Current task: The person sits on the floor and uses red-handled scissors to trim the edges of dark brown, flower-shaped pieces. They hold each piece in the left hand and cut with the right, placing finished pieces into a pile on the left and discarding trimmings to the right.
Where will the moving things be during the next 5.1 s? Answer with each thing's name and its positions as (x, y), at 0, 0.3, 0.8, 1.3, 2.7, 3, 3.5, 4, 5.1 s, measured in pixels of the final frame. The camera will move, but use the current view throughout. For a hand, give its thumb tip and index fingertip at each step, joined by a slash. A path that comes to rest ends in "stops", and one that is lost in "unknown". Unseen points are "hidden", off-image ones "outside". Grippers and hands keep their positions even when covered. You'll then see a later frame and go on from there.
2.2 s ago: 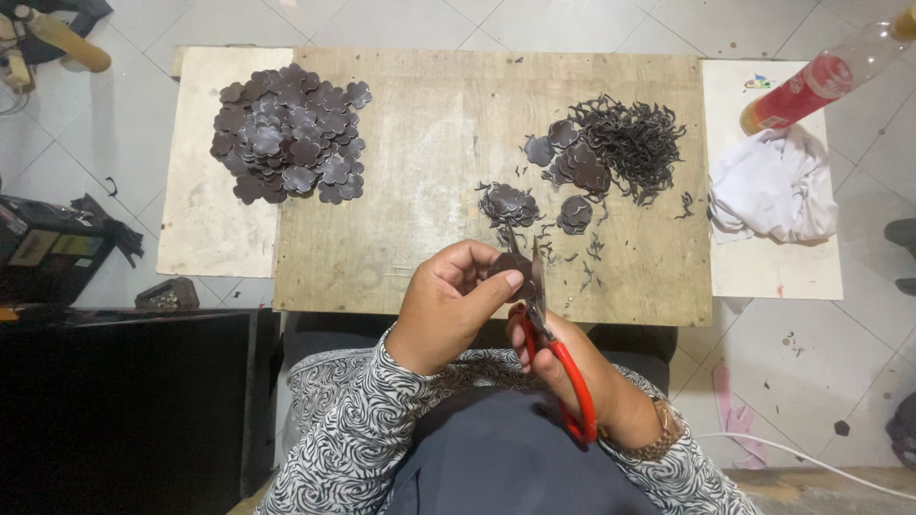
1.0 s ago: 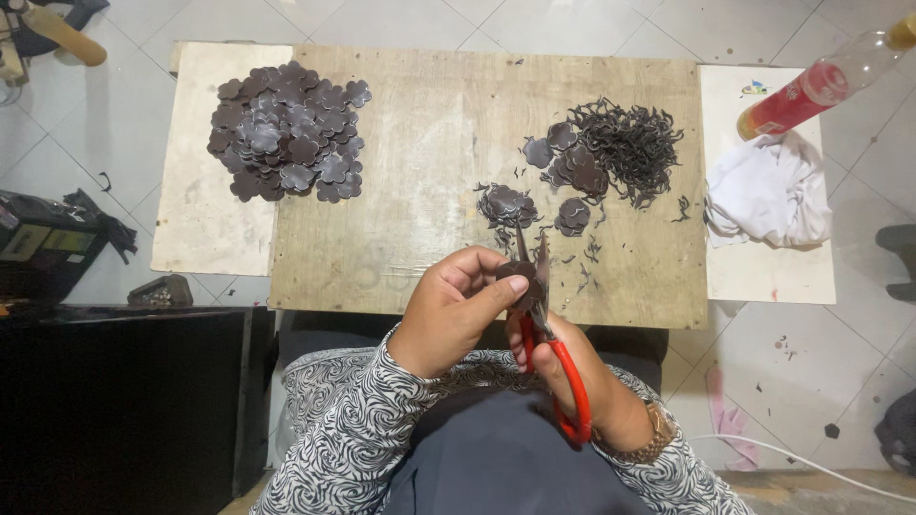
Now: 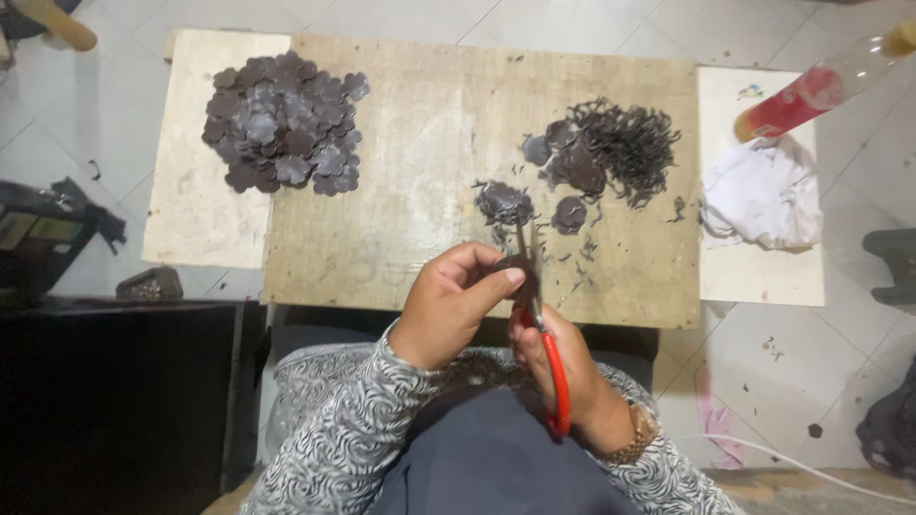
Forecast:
red-handled scissors: (537, 315) (542, 312) (542, 317) (538, 315) (550, 317) (555, 317) (580, 299) (534, 294) (552, 301)
dark brown flower-shaped piece: (517, 278) (523, 274) (517, 274) (512, 275) (489, 270) (508, 264) (523, 251) (504, 235) (521, 247)
left hand: (513, 275)/(514, 274) (520, 272)/(521, 271) (516, 273)/(516, 272) (508, 267)/(511, 269) (494, 271)/(494, 269) (511, 266)/(513, 264) (530, 250)/(531, 248) (505, 239)/(511, 242) (528, 250)/(531, 257)
right hand: (526, 333)/(513, 336) (531, 328)/(516, 334) (530, 331)/(515, 336) (528, 328)/(513, 337) (538, 342)/(534, 340) (545, 339)/(534, 331) (568, 304)/(551, 305) (516, 309)/(512, 310) (545, 321)/(522, 321)

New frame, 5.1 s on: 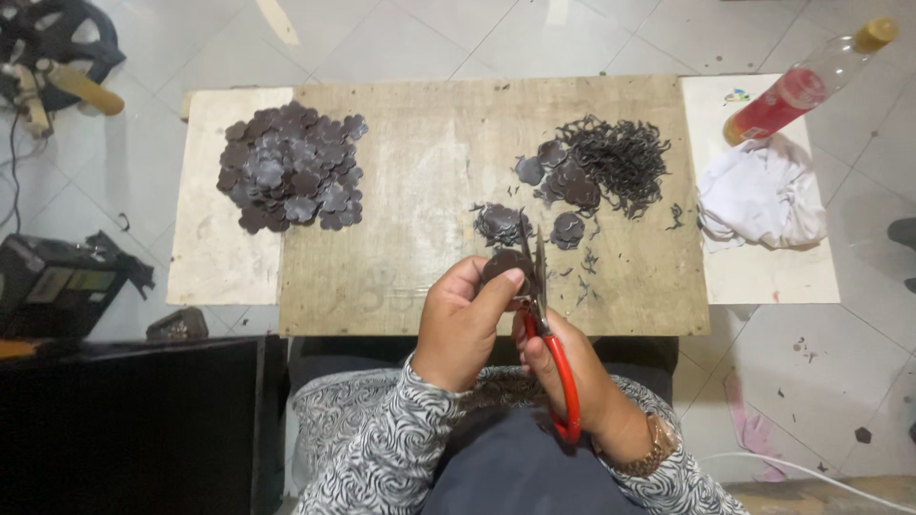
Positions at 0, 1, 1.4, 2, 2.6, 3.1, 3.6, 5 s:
right hand: (532, 342)/(516, 343) (537, 337)/(525, 347) (533, 336)/(525, 349) (529, 336)/(521, 352) (536, 335)/(526, 352) (538, 335)/(528, 354) stops

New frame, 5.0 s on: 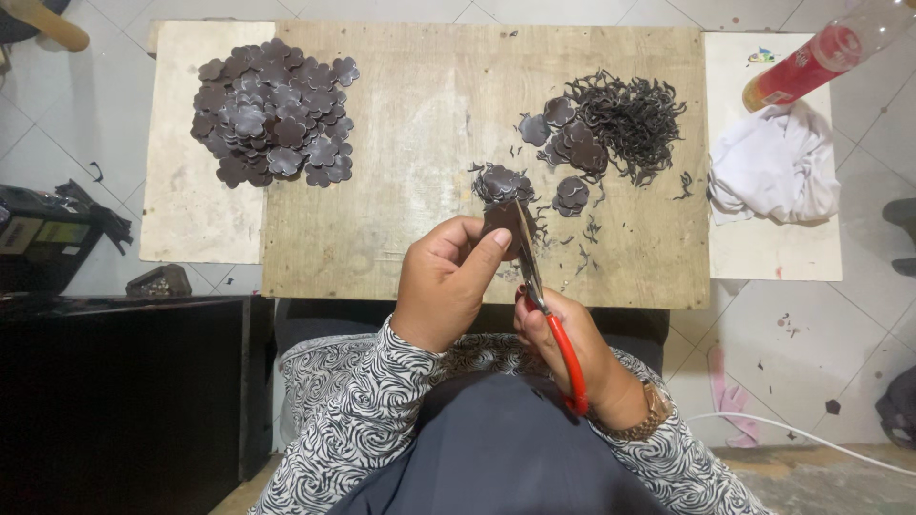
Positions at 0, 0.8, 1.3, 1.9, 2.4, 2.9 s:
right hand: (529, 315)/(526, 331) (527, 312)/(522, 327) (531, 317)/(517, 316) (541, 320)/(508, 318) (544, 323)/(510, 316) (543, 324)/(518, 319)

